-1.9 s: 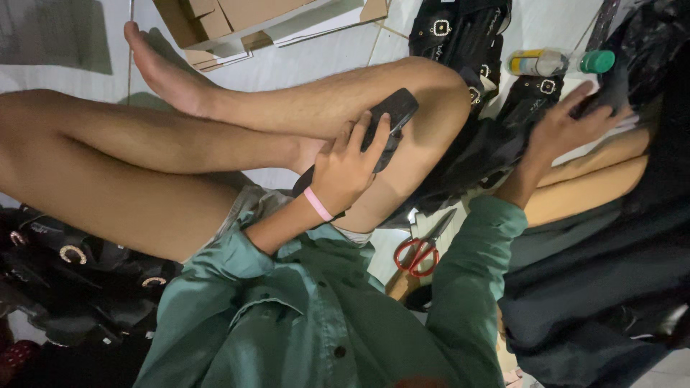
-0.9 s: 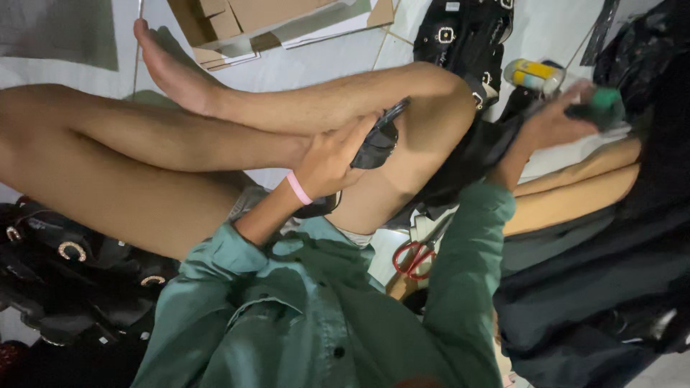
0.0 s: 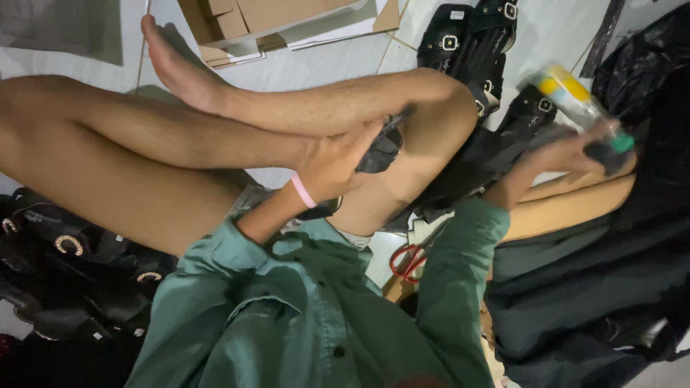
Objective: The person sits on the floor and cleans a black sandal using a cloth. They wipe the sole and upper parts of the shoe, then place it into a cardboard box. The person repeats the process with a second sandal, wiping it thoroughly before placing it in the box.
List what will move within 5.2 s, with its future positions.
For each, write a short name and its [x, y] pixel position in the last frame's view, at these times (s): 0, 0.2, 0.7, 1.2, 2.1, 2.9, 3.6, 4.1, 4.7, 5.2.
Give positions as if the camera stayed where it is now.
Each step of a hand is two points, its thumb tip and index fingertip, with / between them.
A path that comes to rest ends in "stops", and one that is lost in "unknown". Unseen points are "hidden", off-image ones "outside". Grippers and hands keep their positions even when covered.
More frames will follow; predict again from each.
dark grey cloth: [606, 156] [585, 113] [570, 133] [415, 155] [415, 152] [424, 138] [428, 131] [411, 151] [419, 136] [404, 146]
clear bottle with green cap and yellow label: [580, 106] [555, 86] stops
right hand: [613, 121]/[617, 138] [570, 77]/[609, 100] [553, 116]/[554, 121] [411, 157]/[416, 143] [414, 169]/[414, 168] [425, 153]/[420, 140] [428, 149]/[431, 149] [414, 164]/[409, 156] [419, 155]/[423, 157] [410, 167]/[421, 171]

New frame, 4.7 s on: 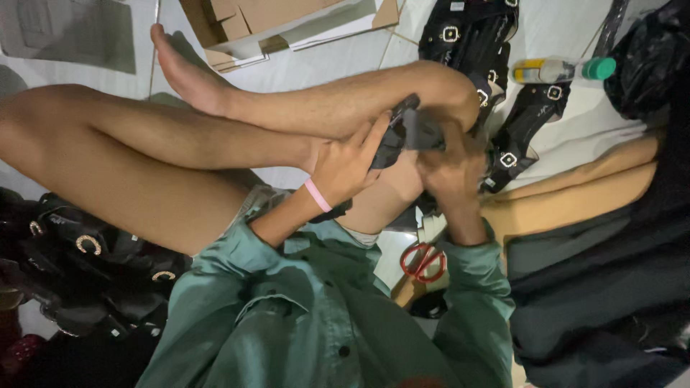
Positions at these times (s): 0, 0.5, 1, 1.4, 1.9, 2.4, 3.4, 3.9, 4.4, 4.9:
dark grey cloth: [423, 133] [408, 143] [426, 131] [421, 134] [413, 141] [424, 128] [428, 141] [413, 138] [410, 142] [418, 131]
right hand: [422, 152]/[427, 153] [415, 164]/[425, 168] [420, 150]/[430, 151] [420, 146]/[418, 132] [417, 154]/[419, 149] [419, 136]/[430, 133] [421, 142]/[424, 138] [420, 150]/[425, 138] [419, 152]/[422, 141] [417, 152]/[419, 145]

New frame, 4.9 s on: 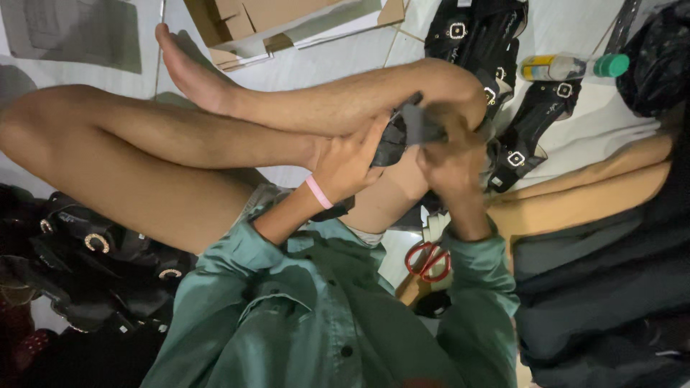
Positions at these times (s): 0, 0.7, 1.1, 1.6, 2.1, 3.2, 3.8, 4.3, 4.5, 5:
dark grey cloth: [424, 126] [431, 123] [423, 128] [418, 134] [430, 129] [608, 104] [600, 87] [610, 121] [562, 136] [627, 147]
clear bottle with green cap and yellow label: [572, 68] [572, 68] [572, 68] [572, 68] [572, 68] [572, 68] [572, 60] [571, 83] [617, 101] [611, 89]
left hand: [379, 169]/[384, 109] [380, 163]/[384, 107] [378, 169]/[381, 108] [380, 170]/[385, 108] [379, 166]/[382, 108] [382, 166]/[392, 116] [383, 165]/[394, 119] [381, 166]/[390, 113] stops
right hand: [422, 148]/[425, 141] [428, 137]/[423, 127] [424, 147]/[431, 144] [422, 150]/[418, 146] [423, 146]/[425, 140] [578, 85]/[613, 97] [583, 62]/[627, 67] [615, 89]/[626, 120] [632, 134]/[637, 118] [651, 115]/[644, 129]

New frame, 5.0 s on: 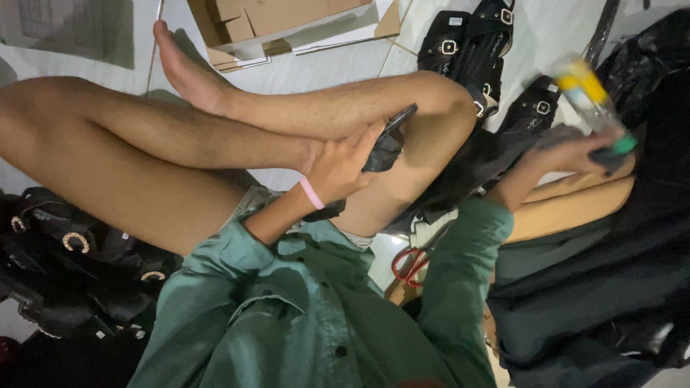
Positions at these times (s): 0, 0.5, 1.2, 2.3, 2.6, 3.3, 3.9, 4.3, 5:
dark grey cloth: [604, 157] [580, 108] [423, 137] [407, 144] [416, 140] [414, 142] [431, 130] [417, 135] [425, 133]
clear bottle with green cap and yellow label: [591, 102] [563, 62] stops
right hand: [625, 129]/[619, 141] [570, 98]/[567, 109] [421, 155]/[423, 150] [425, 156]/[427, 150] [427, 153]/[429, 141] [430, 157]/[439, 158] [428, 139]/[428, 139] [425, 148]/[430, 140] [418, 150]/[421, 143]

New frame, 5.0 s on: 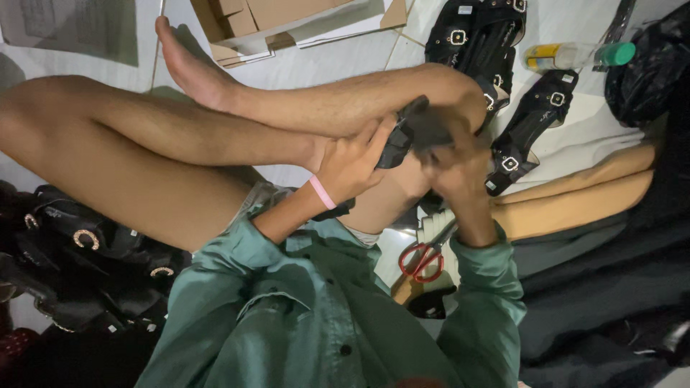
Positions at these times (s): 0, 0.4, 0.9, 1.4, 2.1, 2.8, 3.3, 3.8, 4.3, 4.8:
dark grey cloth: [431, 129] [435, 126] [421, 140] [436, 126] [435, 127] [431, 130] [446, 110] [436, 129] [439, 125] [426, 136]
right hand: [424, 147]/[427, 140] [426, 145]/[434, 142] [424, 155]/[428, 150] [432, 144]/[440, 143] [429, 148]/[438, 145] [425, 149]/[432, 143] [428, 133]/[448, 137] [429, 149]/[437, 148] [431, 149]/[435, 145] [429, 152]/[431, 145]

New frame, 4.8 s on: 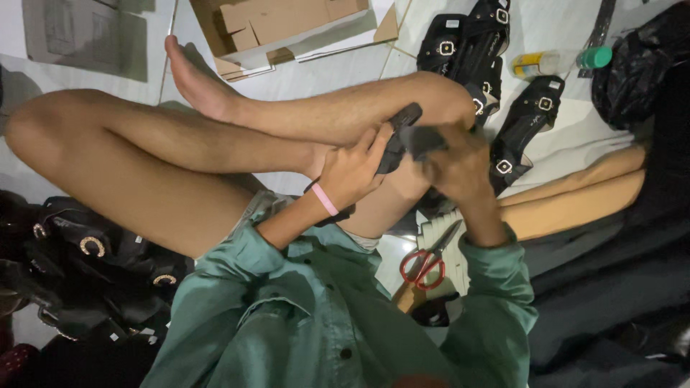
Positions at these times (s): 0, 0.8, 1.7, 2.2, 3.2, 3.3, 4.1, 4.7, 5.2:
black buckled sandal: [391, 151] [391, 150] [361, 161] [346, 137] [325, 102] [334, 94] outside outside outside
black buckled sandal: hidden hidden [312, 223] [405, 190] [448, 145] [453, 136] [525, 37] [425, 24] [347, 44]
dark grey cloth: [424, 141] [446, 117] [493, 143] [535, 120] stops
left hand: [381, 174]/[384, 123] [382, 171]/[385, 120] [368, 173]/[366, 118] [301, 161]/[283, 77] [252, 105]/[212, 40] [259, 96]/[232, 39] [264, 17]/outside outside [291, 69]/[292, 10]
right hand: [427, 158]/[429, 151] [442, 136]/[448, 130] [502, 182]/[517, 156] [424, 189]/[431, 141] [476, 125]/[483, 69] [495, 107]/[479, 58] [487, 129]/[513, 102] [479, 65]/[491, 17] [416, 66]/[406, 43]

